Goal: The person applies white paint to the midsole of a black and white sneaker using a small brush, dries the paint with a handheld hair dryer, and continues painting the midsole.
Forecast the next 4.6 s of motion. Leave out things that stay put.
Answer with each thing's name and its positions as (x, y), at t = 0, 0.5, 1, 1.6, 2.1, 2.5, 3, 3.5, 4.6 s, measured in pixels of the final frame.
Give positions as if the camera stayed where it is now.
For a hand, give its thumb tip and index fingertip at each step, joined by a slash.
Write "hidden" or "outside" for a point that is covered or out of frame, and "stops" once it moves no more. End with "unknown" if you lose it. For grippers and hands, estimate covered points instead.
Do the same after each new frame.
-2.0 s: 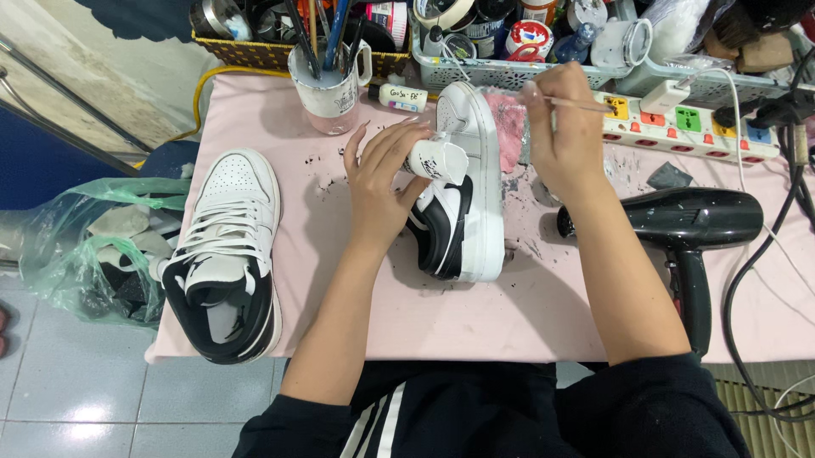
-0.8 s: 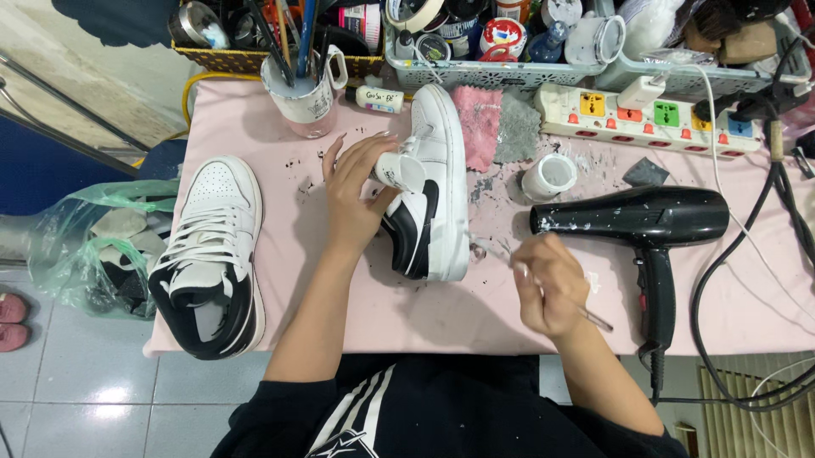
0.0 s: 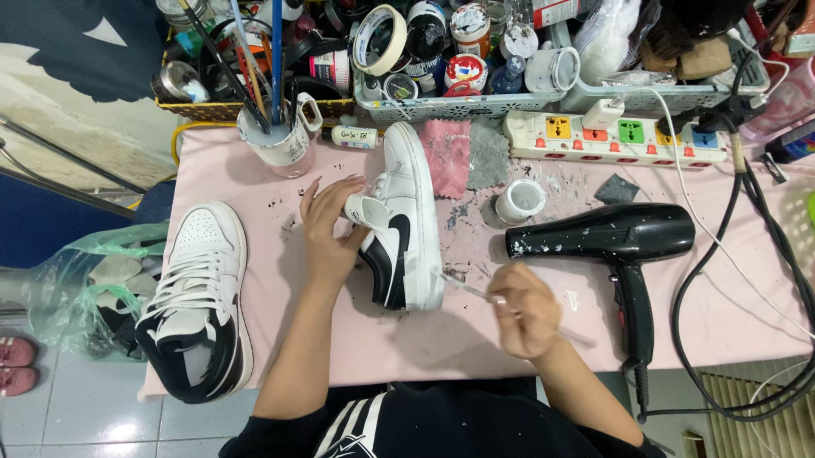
thin paintbrush: (512, 307) (470, 261) (428, 240) (459, 230) (440, 238) stops
black hair dryer: (620, 235) (620, 235) (620, 235) (620, 235) (620, 235) (611, 238) (563, 70) (495, 55) (565, 105)
small white paint cup with black writing: (367, 211) (372, 211) (368, 209) (369, 211) (368, 208) (361, 204) (357, 197) stops
left hand: (372, 223)/(361, 188) (374, 222)/(363, 187) (376, 220)/(358, 185) (373, 224)/(362, 188) (376, 221)/(360, 187) (372, 221)/(354, 186) (369, 214)/(350, 180) stops
right hand: (491, 291)/(499, 300) (490, 269)/(499, 275) (471, 247)/(481, 254) (487, 236)/(476, 215) (613, 265)/(645, 259) (601, 294)/(617, 285) (600, 148)/(615, 95) (548, 116)/(546, 64) (592, 175)/(601, 143)

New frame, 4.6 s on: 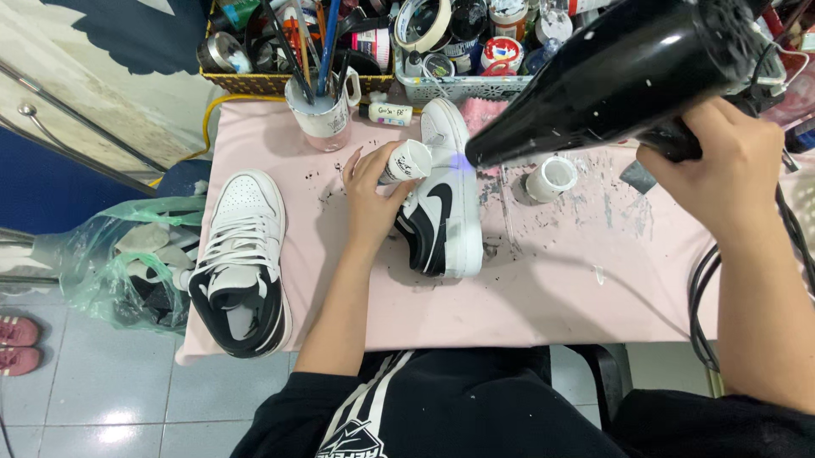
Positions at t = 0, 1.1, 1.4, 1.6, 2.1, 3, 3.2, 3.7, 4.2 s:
black hair dryer: (624, 79) (644, 229) (628, 237) (624, 230) (627, 262) (625, 97) (614, 89) (572, 18) (606, 85)
right hand: (649, 145)/(663, 113) (663, 242)/(681, 232) (659, 252)/(672, 243) (661, 242)/(675, 242) (699, 243)/(697, 243) (635, 144)/(653, 130) (642, 139)/(656, 121) (610, 78)/(625, 37) (633, 146)/(654, 122)

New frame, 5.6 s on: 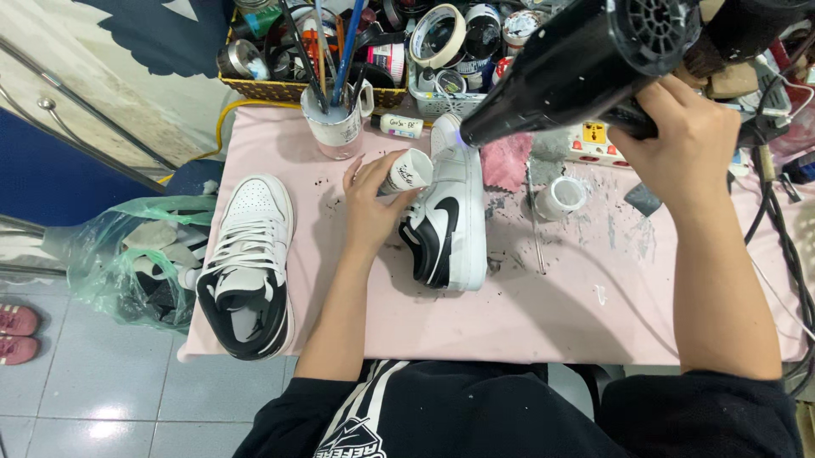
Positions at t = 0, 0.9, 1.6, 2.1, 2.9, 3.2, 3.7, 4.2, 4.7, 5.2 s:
thin paintbrush: (534, 216) (534, 216) (534, 216) (534, 216) (534, 216) (534, 216) (560, 208) (556, 217) (496, 238) (552, 229)
black hair dryer: (588, 66) (623, 207) (610, 92) (616, 257) (670, 198) stops
small white paint cup with black writing: (409, 170) (410, 173) (412, 174) (413, 176) (410, 184) (418, 193) (425, 192) stops
left hand: (420, 193)/(402, 154) (425, 194)/(405, 159) (425, 195)/(407, 157) (426, 197)/(409, 160) (424, 200)/(410, 167) (427, 208)/(420, 176) (431, 209)/(426, 171) (431, 208)/(430, 177) (421, 200)/(425, 174) (419, 201)/(424, 171)
right hand: (615, 128)/(629, 91) (656, 249)/(667, 228) (632, 158)/(651, 131) (642, 281)/(667, 275) (654, 233)/(687, 238) (601, 237)/(609, 231) (546, 242)/(554, 221) (575, 237)/(571, 235) (491, 243)/(492, 232) (556, 229)/(557, 228)

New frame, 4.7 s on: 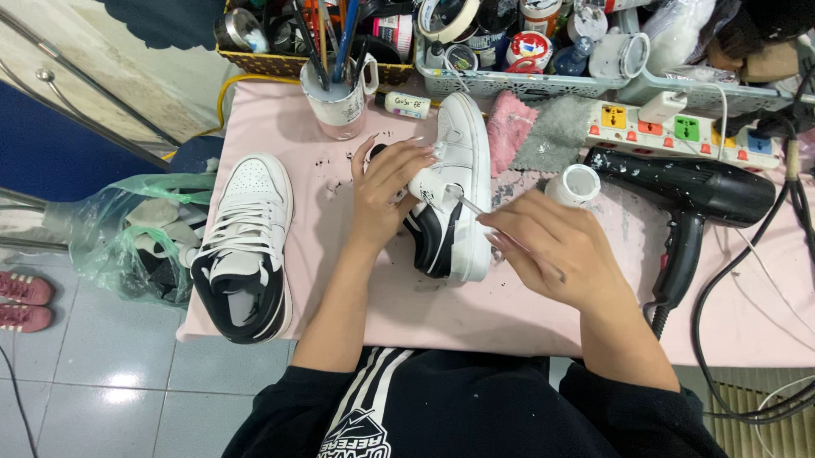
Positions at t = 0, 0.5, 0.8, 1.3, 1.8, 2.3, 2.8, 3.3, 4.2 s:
thin paintbrush: (507, 235) (572, 229) (628, 238) (582, 254) (573, 264) (569, 253) (568, 281) (567, 271) (560, 255)
right hand: (500, 237)/(502, 226) (573, 224)/(574, 224) (648, 232)/(645, 236) (583, 240)/(580, 249) (572, 259)/(575, 263) (587, 245)/(578, 247) (580, 274)/(572, 271) (570, 261)/(570, 263) (577, 260)/(579, 255)

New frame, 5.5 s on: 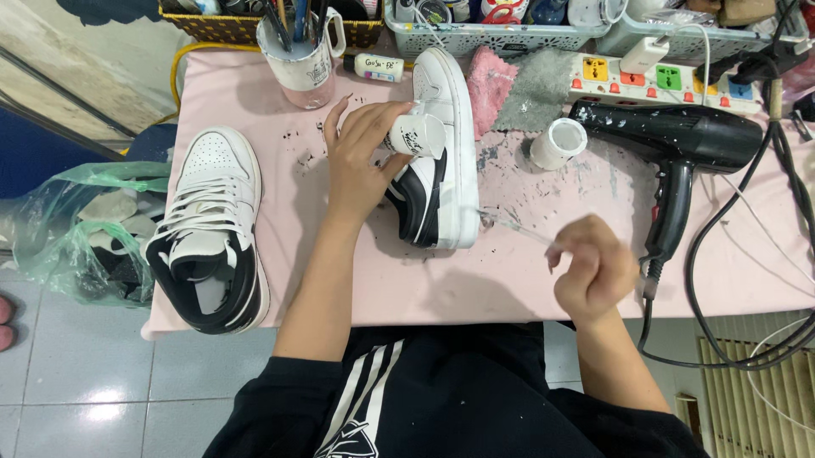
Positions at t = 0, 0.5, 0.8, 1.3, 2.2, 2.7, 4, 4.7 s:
thin paintbrush: (555, 246) (583, 181) (559, 215) (517, 306) (516, 303) (601, 291) (609, 265) (516, 327)
small white paint cup with black writing: (416, 135) (416, 135) (417, 136) (418, 138) (421, 142) (425, 172) (418, 154) (418, 147)
left hand: (420, 153)/(405, 107) (417, 156)/(404, 109) (420, 157)/(405, 108) (419, 157)/(406, 109) (419, 163)/(410, 117) (420, 179)/(427, 148) (412, 165)/(411, 128) (412, 164)/(409, 124)
right hand: (589, 235)/(576, 229) (614, 164)/(603, 182) (558, 212)/(554, 222) (505, 300)/(512, 297) (509, 305)/(523, 302) (643, 329)/(634, 302) (645, 271)/(633, 274) (505, 297)/(513, 307)

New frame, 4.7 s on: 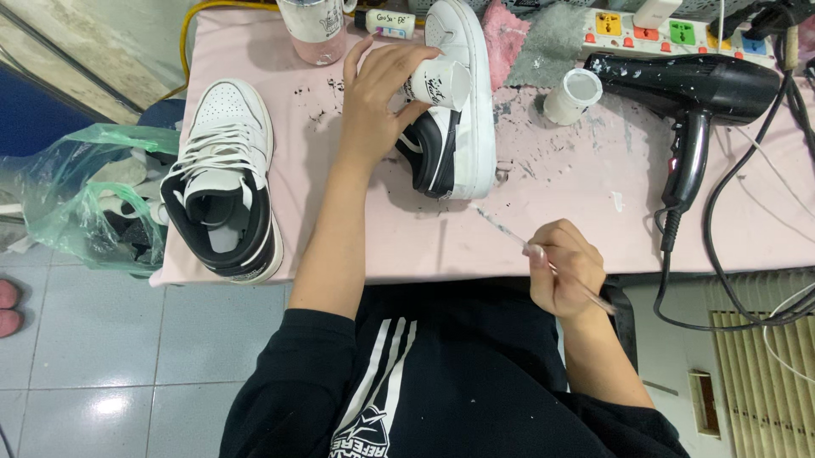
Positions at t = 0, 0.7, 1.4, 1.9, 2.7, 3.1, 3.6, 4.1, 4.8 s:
thin paintbrush: (545, 260) (532, 242) (533, 258) (514, 249) (519, 248) (528, 244) (548, 233) (544, 244) (557, 237)
right hand: (532, 230)/(542, 238) (525, 227)/(535, 235) (522, 244)/(536, 251) (509, 238)/(519, 241) (512, 236)/(525, 244) (523, 232)/(535, 240) (532, 219)/(545, 225) (526, 226)/(536, 233) (540, 218)/(548, 227)

